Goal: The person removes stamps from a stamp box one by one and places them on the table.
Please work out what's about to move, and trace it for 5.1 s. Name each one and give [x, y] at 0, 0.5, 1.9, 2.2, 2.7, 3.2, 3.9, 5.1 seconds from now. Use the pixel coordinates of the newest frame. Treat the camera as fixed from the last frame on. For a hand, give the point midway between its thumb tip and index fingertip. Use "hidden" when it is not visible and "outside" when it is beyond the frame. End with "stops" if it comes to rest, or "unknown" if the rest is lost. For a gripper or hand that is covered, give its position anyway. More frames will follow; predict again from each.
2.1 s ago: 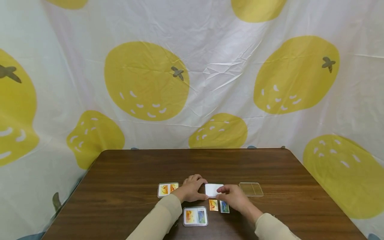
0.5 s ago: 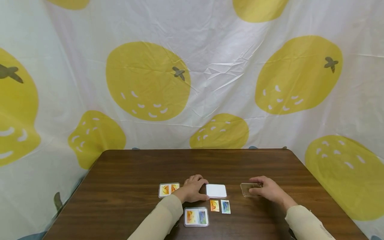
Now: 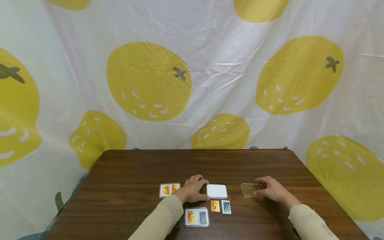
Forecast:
clear plastic box lid: [253, 190] [253, 190] [252, 190] [249, 189] [240, 187] [224, 187] [218, 186] [217, 190]
left hand: [211, 186] [210, 187] [211, 184] [211, 182] [219, 181] [221, 181] [214, 181] [212, 186]
right hand: [253, 183] [253, 186] [252, 187] [249, 186] [241, 184] [228, 182] [224, 181] [223, 186]

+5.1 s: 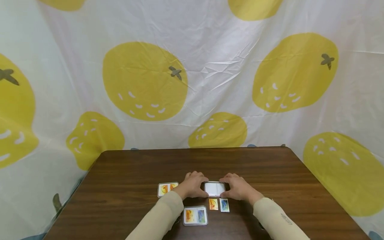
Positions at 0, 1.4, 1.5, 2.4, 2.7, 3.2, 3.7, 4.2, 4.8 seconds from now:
left hand: [210, 185] [210, 185] [210, 185] [211, 185] [210, 184] [207, 181] [202, 180] [197, 178] [190, 181]

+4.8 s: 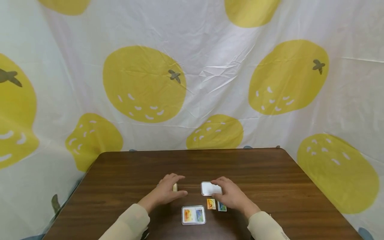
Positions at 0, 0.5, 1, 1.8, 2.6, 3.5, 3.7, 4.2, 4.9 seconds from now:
left hand: [188, 181] [185, 189] [186, 201] [187, 210] stops
right hand: [212, 185] [206, 192] [200, 201] [197, 207] stops

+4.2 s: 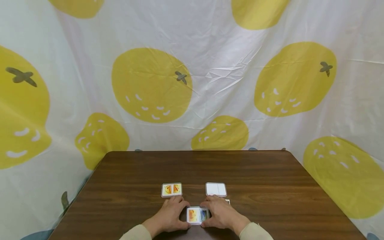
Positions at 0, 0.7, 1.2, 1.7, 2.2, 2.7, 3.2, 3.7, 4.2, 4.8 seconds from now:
clear plastic box lid: [198, 215] [198, 215] [198, 215] [198, 216] [200, 215] [205, 214] [215, 214] [227, 216] [243, 213] [252, 210]
right hand: [202, 209] [202, 210] [201, 210] [202, 210] [205, 209] [209, 207] [218, 207] [229, 210] [245, 208] [254, 206]

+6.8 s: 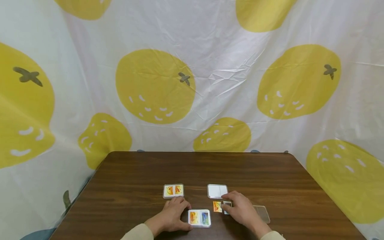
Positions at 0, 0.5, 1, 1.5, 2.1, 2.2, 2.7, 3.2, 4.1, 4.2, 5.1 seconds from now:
blue landscape stamp: [205, 218] [205, 218] [205, 218] [205, 218] [205, 218] [205, 218] [206, 217] [206, 215] [213, 213] [215, 213] [218, 222]
right hand: [222, 198] [212, 201] [208, 206] [207, 206] [208, 206] [208, 206] [209, 205] [210, 204] [217, 203] [218, 203] [221, 210]

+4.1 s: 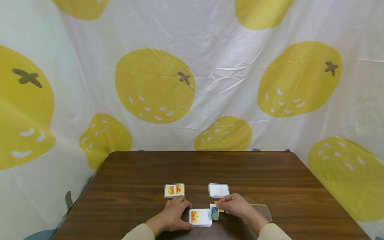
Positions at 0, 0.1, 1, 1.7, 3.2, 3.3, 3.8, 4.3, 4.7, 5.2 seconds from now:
blue landscape stamp: [214, 212] [216, 213] [219, 222] [218, 223] [219, 226] stops
right hand: [218, 202] [219, 203] [222, 210] [222, 208] [204, 203] [203, 203] [200, 205] stops

